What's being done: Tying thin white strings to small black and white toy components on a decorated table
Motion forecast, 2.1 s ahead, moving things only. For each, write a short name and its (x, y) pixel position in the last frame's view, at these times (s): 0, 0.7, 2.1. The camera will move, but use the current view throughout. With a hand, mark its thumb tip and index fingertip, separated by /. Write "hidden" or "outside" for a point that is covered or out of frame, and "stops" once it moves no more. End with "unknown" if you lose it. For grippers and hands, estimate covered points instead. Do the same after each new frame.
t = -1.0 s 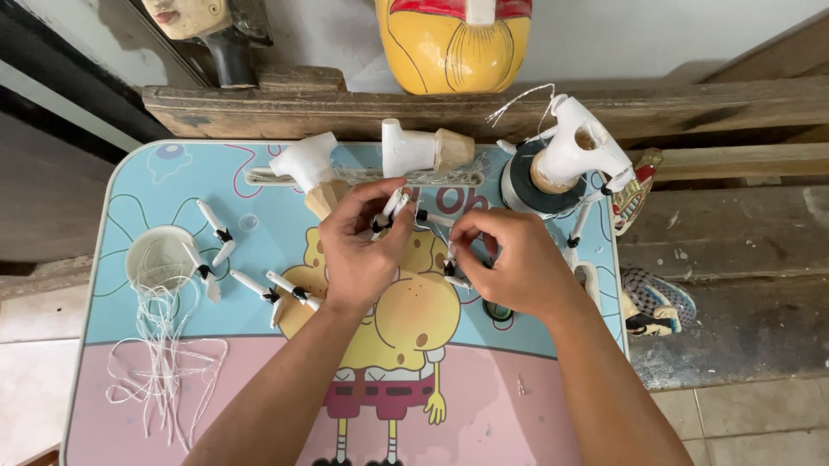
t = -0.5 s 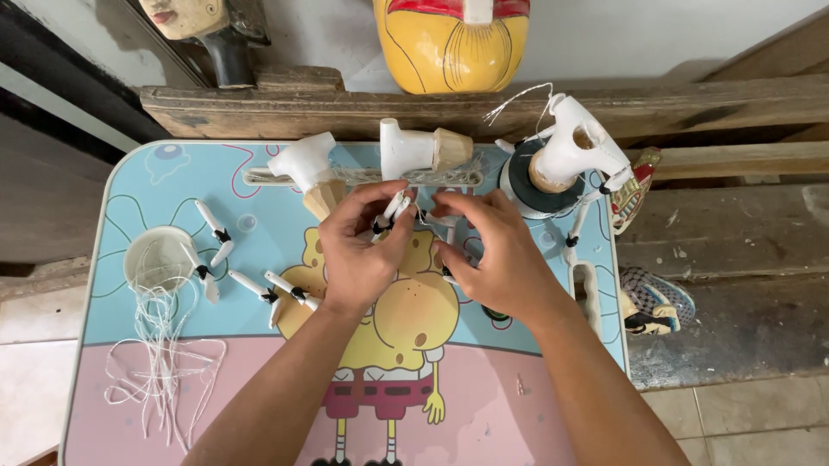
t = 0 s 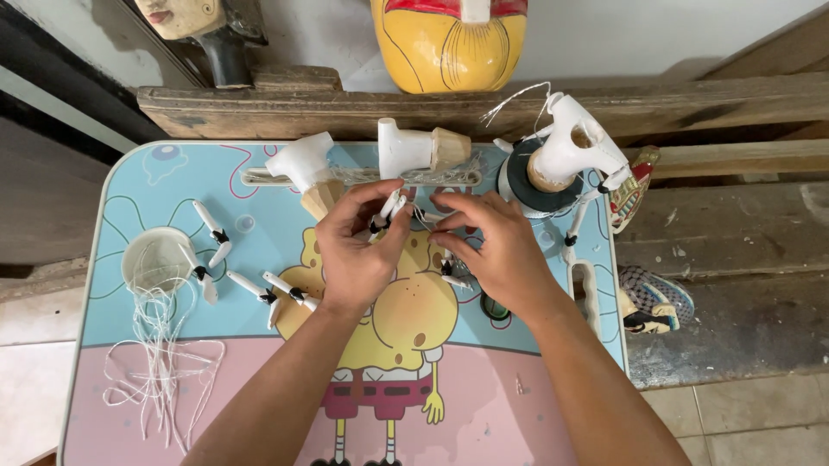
white jointed puppet arm with black ties: (386, 212) (377, 210) (416, 214)
short thin white string: (433, 220) (430, 201) (448, 193)
left hand: (408, 209)/(401, 183) (395, 205)/(383, 182) (402, 214)/(429, 185)
right hand: (431, 237)/(434, 200) (451, 221)/(458, 213) (458, 212)/(446, 204)

